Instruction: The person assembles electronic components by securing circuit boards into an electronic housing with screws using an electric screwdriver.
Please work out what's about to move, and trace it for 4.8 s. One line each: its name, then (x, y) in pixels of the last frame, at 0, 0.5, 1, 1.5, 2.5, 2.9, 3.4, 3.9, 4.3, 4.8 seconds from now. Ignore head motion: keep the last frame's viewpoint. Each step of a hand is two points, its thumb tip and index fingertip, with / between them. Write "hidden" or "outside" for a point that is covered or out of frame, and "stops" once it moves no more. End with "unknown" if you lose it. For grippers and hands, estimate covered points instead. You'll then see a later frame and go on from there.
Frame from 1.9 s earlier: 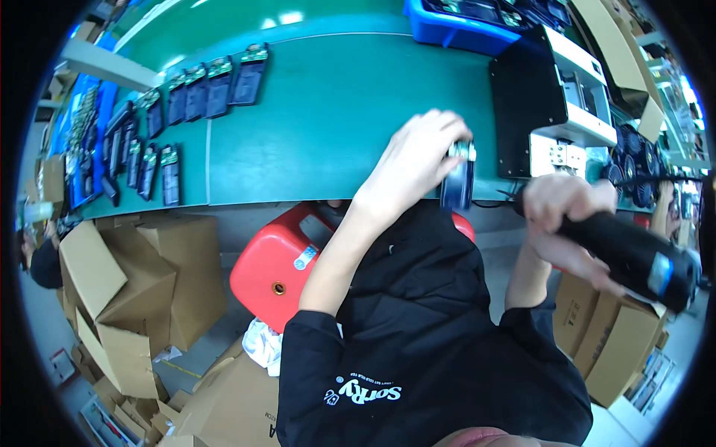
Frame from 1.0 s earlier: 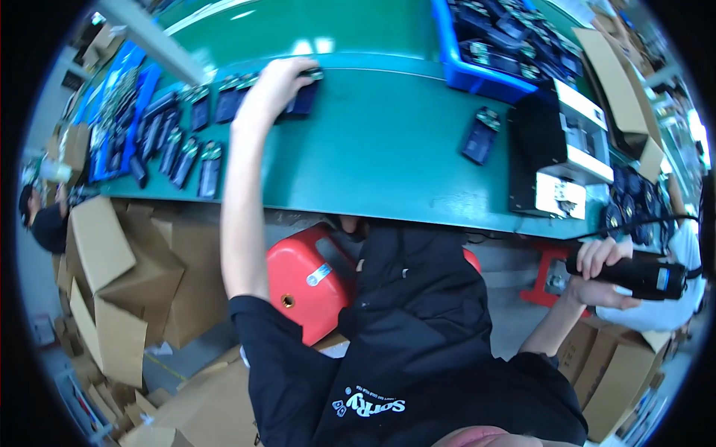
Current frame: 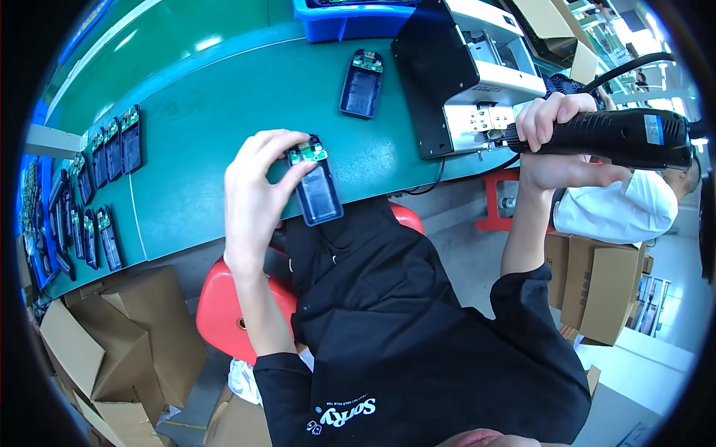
black electric screwdriver: (602, 136) (608, 143) (589, 146) (607, 144) (600, 144) (594, 140) (523, 150) (471, 122) (462, 117) (467, 123)
dark housing with green circuit board: (314, 182) (339, 190) (352, 193) stops
left hand: (307, 163)/(300, 139) (327, 174)/(323, 152) (342, 179)/(336, 156) (337, 181)/(333, 160) (342, 181)/(336, 160) (342, 180)/(336, 159) stops
right hand: (628, 204)/(562, 114) (638, 210)/(577, 125) (619, 212)/(553, 137) (637, 215)/(580, 127) (629, 211)/(571, 123) (631, 199)/(558, 128) (602, 241)/(471, 138) (540, 212)/(386, 132) (531, 212)/(381, 131) (532, 203)/(385, 131)

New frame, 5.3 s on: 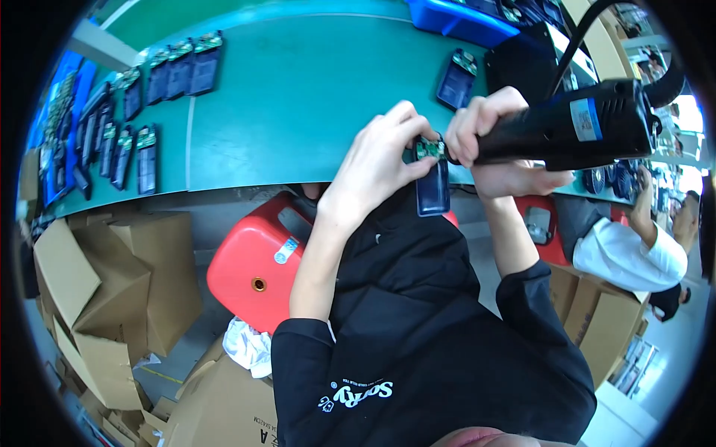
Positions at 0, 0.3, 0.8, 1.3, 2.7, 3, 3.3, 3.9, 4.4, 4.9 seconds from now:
black electric screwdriver: (554, 131) (602, 220) (608, 220) (622, 223) (640, 209) (605, 180) (582, 163) (572, 163) (557, 172) (587, 205)
dark housing with green circuit board: (432, 175) (380, 90) (420, 65) stops
dark housing with green circuit board: (205, 64) (205, 64) (217, 68) (228, 72) (443, 188) (449, 189) (448, 189) (449, 190) (448, 188) (370, 154)
left hand: (427, 164)/(427, 141) (377, 65)/(379, 51) (218, 28)/(222, 9) (223, 55)/(226, 37) (431, 171)/(434, 151) (439, 173)/(442, 152) (438, 172)/(437, 152) (440, 174)/(443, 153) (440, 172)/(443, 152) (369, 135)/(371, 114)
right hand: (581, 202)/(481, 125) (610, 282)/(563, 198) (624, 265)/(584, 206) (637, 270)/(599, 208) (653, 267)/(619, 188) (624, 251)/(552, 161) (598, 238)/(512, 149) (592, 237)/(503, 149) (578, 234)/(493, 153) (608, 244)/(553, 199)

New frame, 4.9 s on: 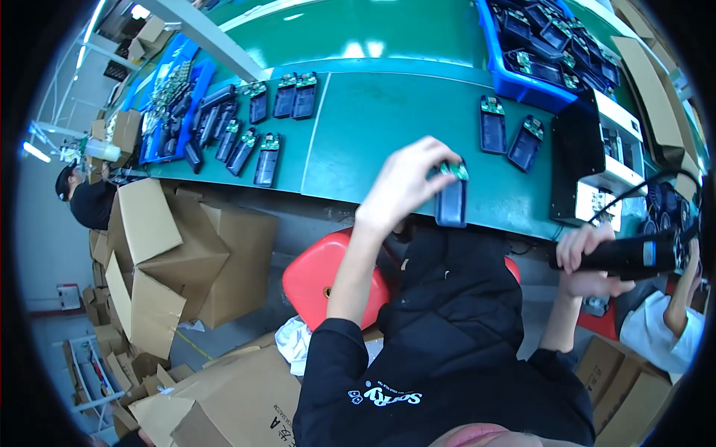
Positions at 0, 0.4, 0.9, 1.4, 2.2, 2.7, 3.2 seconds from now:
black electric screwdriver: (619, 255) (603, 262) (614, 266) (624, 272) (675, 247) (672, 247) (666, 237)
dark housing with green circuit board: (451, 194) (484, 129) stops
dark housing with green circuit board: (304, 96) (304, 96) (303, 98) (310, 98) (446, 185) (469, 200) (490, 216)
left hand: (452, 180)/(456, 163) (488, 111)/(489, 93) (309, 86)/(315, 69) (306, 87)/(309, 75) (432, 171)/(438, 151) unknown
right hand: (634, 292)/(590, 249) (617, 290)/(578, 252) (625, 295)/(593, 258) (636, 299)/(603, 263) (675, 305)/(651, 224) (673, 309)/(654, 225) (667, 298)/(642, 217)

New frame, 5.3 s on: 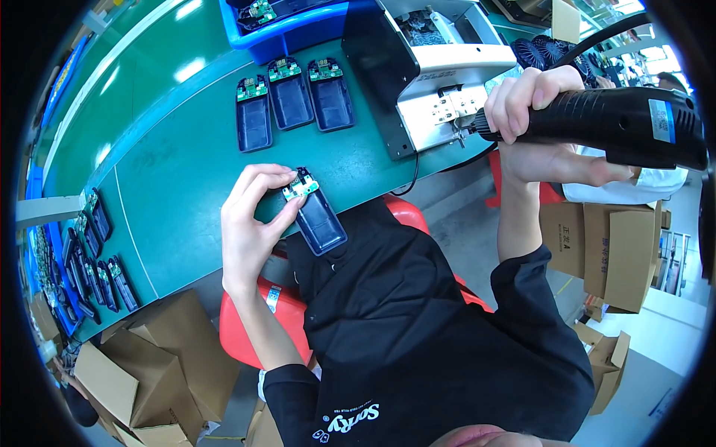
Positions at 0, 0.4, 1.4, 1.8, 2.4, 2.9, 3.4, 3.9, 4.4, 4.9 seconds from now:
black electric screwdriver: (593, 121) (607, 131) (619, 113) (598, 112) (592, 110) (587, 148) (456, 151) (445, 143) (441, 151) (407, 138)
dark housing with green circuit board: (314, 212) (314, 213) hidden hidden (314, 213) (345, 213) (352, 211) stops
right hand: (626, 201)/(545, 102) (645, 213)/(579, 110) (660, 208)/(596, 95) (631, 190)/(550, 98) (624, 186)/(532, 100) (631, 231)/(543, 136) (531, 242)/(371, 173) (519, 230)/(354, 174) (504, 235)/(365, 171) (460, 204)/(349, 160)

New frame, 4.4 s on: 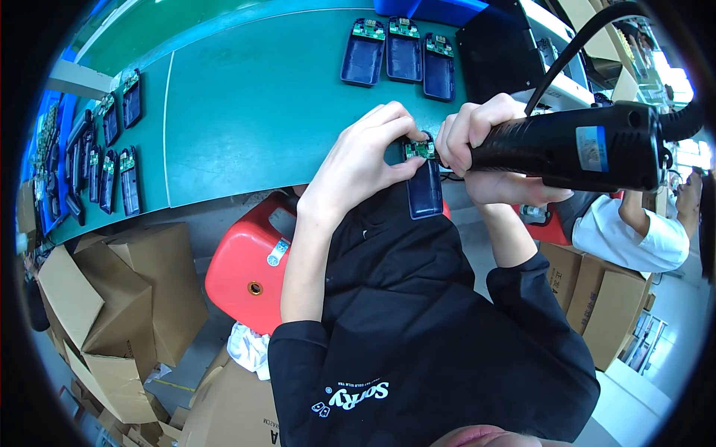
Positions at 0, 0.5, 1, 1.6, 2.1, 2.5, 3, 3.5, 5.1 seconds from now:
black electric screwdriver: (555, 145) (534, 125) (582, 183) (571, 186) (634, 210) (652, 180) (638, 158) (605, 167) (575, 150)
dark housing with green circuit board: (423, 177) (419, 174) (280, 98) (331, 60) stops
dark housing with green circuit board: (130, 182) (130, 182) (130, 182) (130, 182) (148, 184) (271, 168) (403, 176) (439, 172) (441, 172)
left hand: (416, 159)/(414, 139) (415, 161)/(412, 139) (270, 82)/(266, 60) (119, 167)/(119, 144) (138, 172)/(135, 154) (258, 155)/(258, 128) (390, 159)/(386, 135) (431, 158)/(430, 136) (435, 157)/(433, 136)
right hand: (579, 223)/(482, 138) (567, 185)/(463, 125) (605, 227)/(542, 171) (595, 223)/(539, 181) (654, 258)/(619, 192) (658, 250)/(629, 152) (651, 218)/(607, 135) (618, 252)/(555, 149) (597, 234)/(515, 135)

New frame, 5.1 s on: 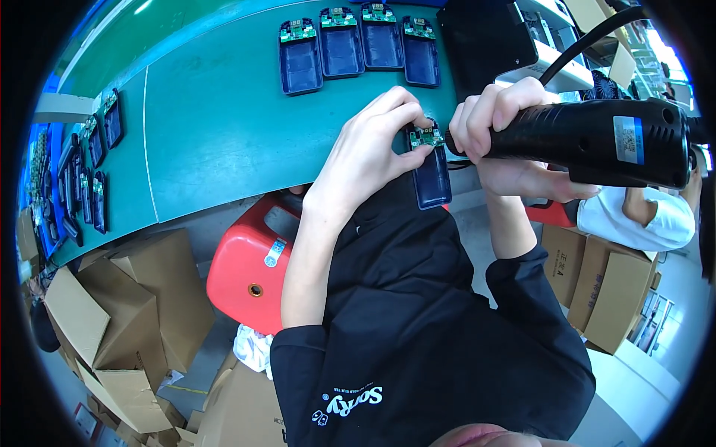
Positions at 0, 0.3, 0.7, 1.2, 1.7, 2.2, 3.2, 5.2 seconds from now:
black electric screwdriver: (573, 136) (571, 137) (569, 147) (564, 147) (564, 177) (580, 158) (647, 146) (563, 132)
dark housing with green circuit board: (428, 164) (428, 165) (430, 165) (417, 181) (265, 72) (276, 70) stops
dark housing with green circuit board: (113, 118) (113, 118) (113, 118) (113, 118) (113, 118) (113, 118) (166, 158) hidden
left hand: (422, 148)/(418, 127) (422, 148)/(418, 127) (425, 152)/(421, 128) (409, 162)/(408, 139) (263, 55)/(254, 36) (109, 102)/(103, 87) (150, 149)/(143, 131) unknown
right hand: (600, 229)/(503, 122) (599, 230)/(499, 124) (590, 227)/(491, 131) (597, 219)/(505, 135) (581, 238)/(511, 162) (609, 202)/(540, 148) (657, 215)/(616, 118) (589, 210)/(471, 135)

